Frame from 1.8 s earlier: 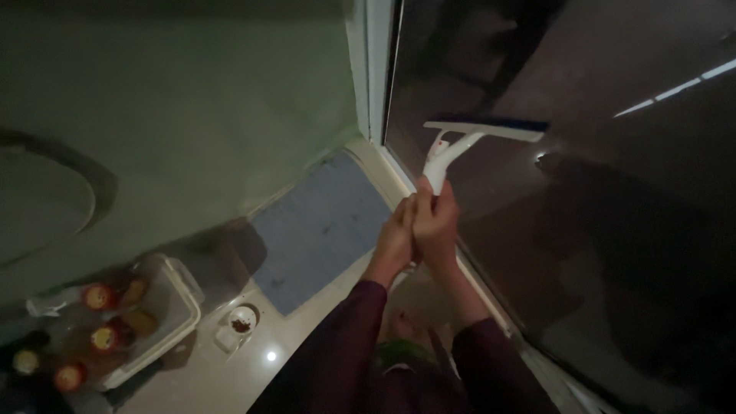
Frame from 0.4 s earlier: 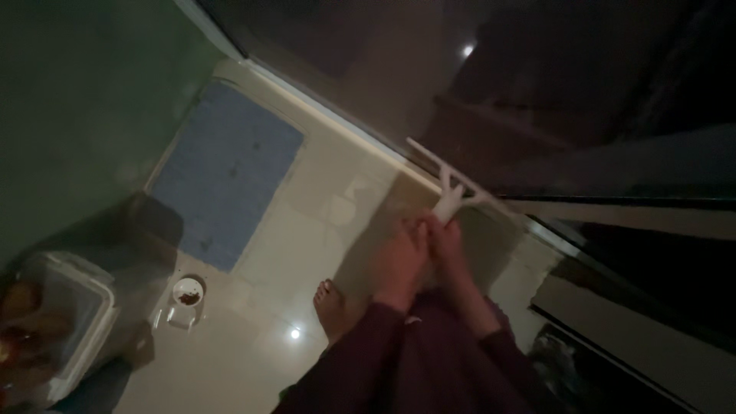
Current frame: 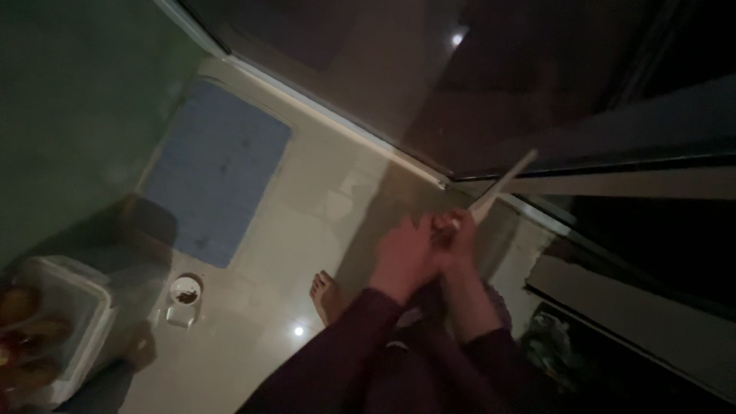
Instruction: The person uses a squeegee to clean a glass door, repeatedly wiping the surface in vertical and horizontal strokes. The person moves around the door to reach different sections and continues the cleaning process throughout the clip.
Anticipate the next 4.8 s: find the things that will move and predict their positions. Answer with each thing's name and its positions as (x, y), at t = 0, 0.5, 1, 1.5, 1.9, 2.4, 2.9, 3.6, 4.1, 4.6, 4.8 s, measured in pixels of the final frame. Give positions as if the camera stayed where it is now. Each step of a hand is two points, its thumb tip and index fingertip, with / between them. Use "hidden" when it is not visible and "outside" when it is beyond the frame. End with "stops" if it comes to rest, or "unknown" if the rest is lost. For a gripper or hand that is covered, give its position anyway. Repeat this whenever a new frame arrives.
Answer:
white spray squeegee with blue blade: (481, 207) (517, 193) (520, 202) (439, 167) (366, 140) (223, 41) outside (191, 110) (160, 37) (160, 29) (164, 27)
left hand: (445, 255)/(426, 228) (446, 212)/(446, 188) (440, 203)/(440, 198) (365, 171)/(372, 169) (292, 154)/(293, 145) (159, 100)/(151, 82) (137, 92)/(130, 68) (243, 160)/(235, 136) (193, 105)/(217, 87) (206, 110)/(193, 78) (245, 107)/(199, 74)
right hand: (456, 208)/(450, 221) (494, 184)/(486, 196) (487, 186)/(481, 195) (406, 155)/(405, 165) (330, 126)/(329, 136) (186, 31)/(180, 50) outside/(158, 10) (191, 143)/(202, 95) (192, 80)/(192, 34) (173, 62)/(200, 51) (168, 61)/(194, 45)

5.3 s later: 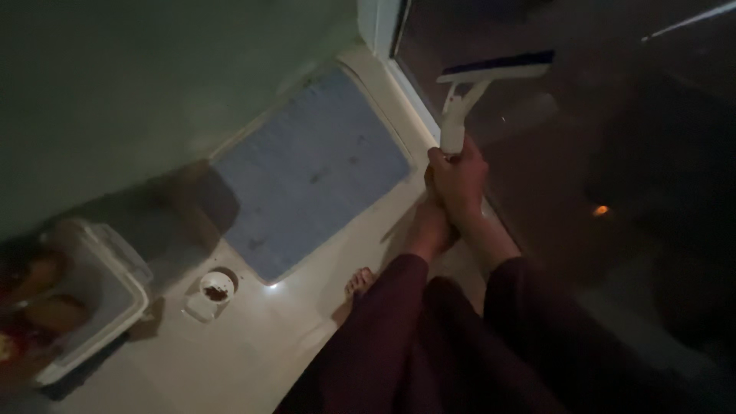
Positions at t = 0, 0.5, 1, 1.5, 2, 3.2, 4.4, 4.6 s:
white spray squeegee with blue blade: (453, 124) (481, 204) (519, 260) (551, 296) (550, 327) (570, 307) (453, 93) (445, 67)
left hand: (468, 217)/(458, 200) (484, 277)/(480, 272) (492, 330)/(489, 325) (512, 368)/(509, 363) (484, 357)/(489, 340) (496, 282)/(493, 279) (356, 143)/(365, 120) (351, 133)/(361, 106)
right hand: (436, 152)/(454, 130) (463, 224)/(468, 215) (497, 277)/(503, 274) (526, 310)/(529, 311) (525, 321)/(515, 316) (544, 285)/(541, 292) (418, 88)/(415, 86) (414, 60)/(409, 67)

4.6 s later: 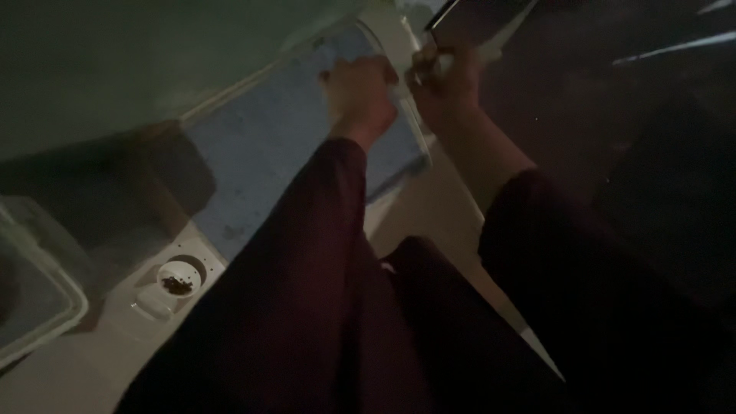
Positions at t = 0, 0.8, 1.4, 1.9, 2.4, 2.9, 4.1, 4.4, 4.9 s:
white spray squeegee with blue blade: (478, 55) (392, 58) (402, 58) (412, 39) (419, 84) (456, 155) (519, 218) (507, 221) (490, 247)
left hand: (377, 108)/(389, 81) (382, 121)/(390, 116) (400, 100)/(396, 94) (406, 115)/(406, 98) (442, 166)/(417, 140) (467, 236)/(459, 214) (326, 171)/(323, 163) (477, 289)/(477, 273) (420, 239)/(446, 227)
right hand: (448, 43)/(442, 50) (391, 107)/(410, 57) (396, 88)/(417, 73) (400, 60)/(420, 67) (406, 105)/(427, 111) (442, 180)/(455, 186) (504, 234)/(506, 241) (494, 241)/(507, 244) (449, 231)/(445, 232)

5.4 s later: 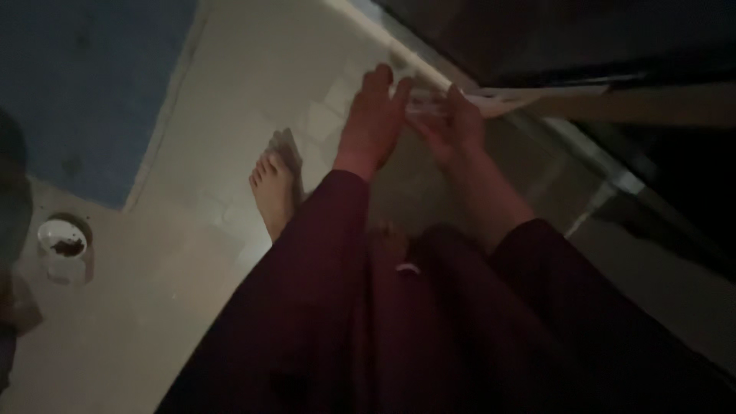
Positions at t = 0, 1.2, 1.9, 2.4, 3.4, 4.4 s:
white spray squeegee with blue blade: (488, 107) (443, 102) outside outside outside (350, 69)
left hand: (389, 112)/(404, 81) (355, 112)/(355, 81) (136, 24)/outside outside (216, 18)/outside (235, 193)/(225, 181)
right hand: (455, 89)/(434, 90) (406, 91)/(398, 88) outside outside outside (353, 114)/(369, 98)

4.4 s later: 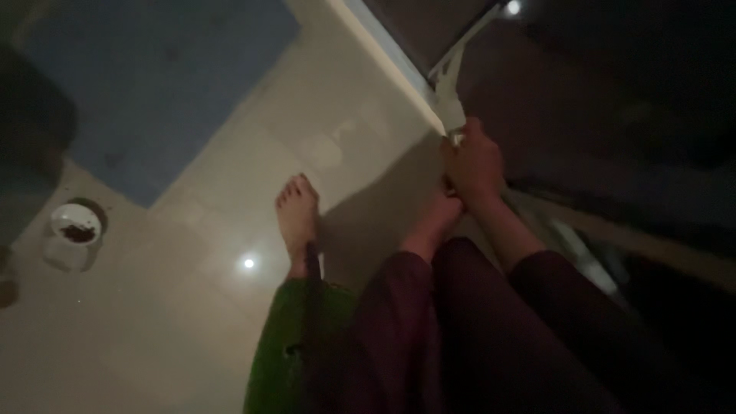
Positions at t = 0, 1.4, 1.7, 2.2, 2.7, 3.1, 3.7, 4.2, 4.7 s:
white spray squeegee with blue blade: (450, 103) (571, 248) outside hidden hidden hidden hidden hidden hidden
left hand: (305, 192)/(299, 180) (574, 403)/(538, 338) outside unknown
right hand: (448, 144)/(464, 133) (537, 300)/(531, 290) outside unknown

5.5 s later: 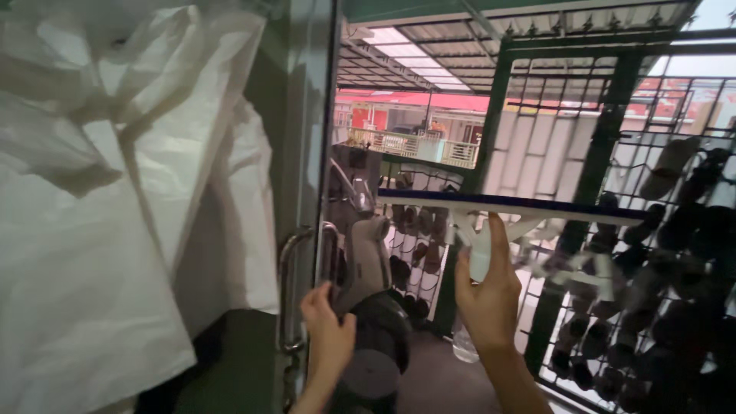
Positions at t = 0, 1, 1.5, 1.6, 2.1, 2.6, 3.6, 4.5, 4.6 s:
white spray squeegee with blue blade: (481, 253) (499, 46) outside outside (623, 194) (608, 404) outside outside outside
left hand: (347, 312)/(326, 282) (465, 328)/(465, 295) unknown
right hand: (463, 251)/(497, 210) (478, 66)/outside outside outside (615, 197)/(642, 155) (581, 383)/(621, 362) outside outside (728, 267)/outside

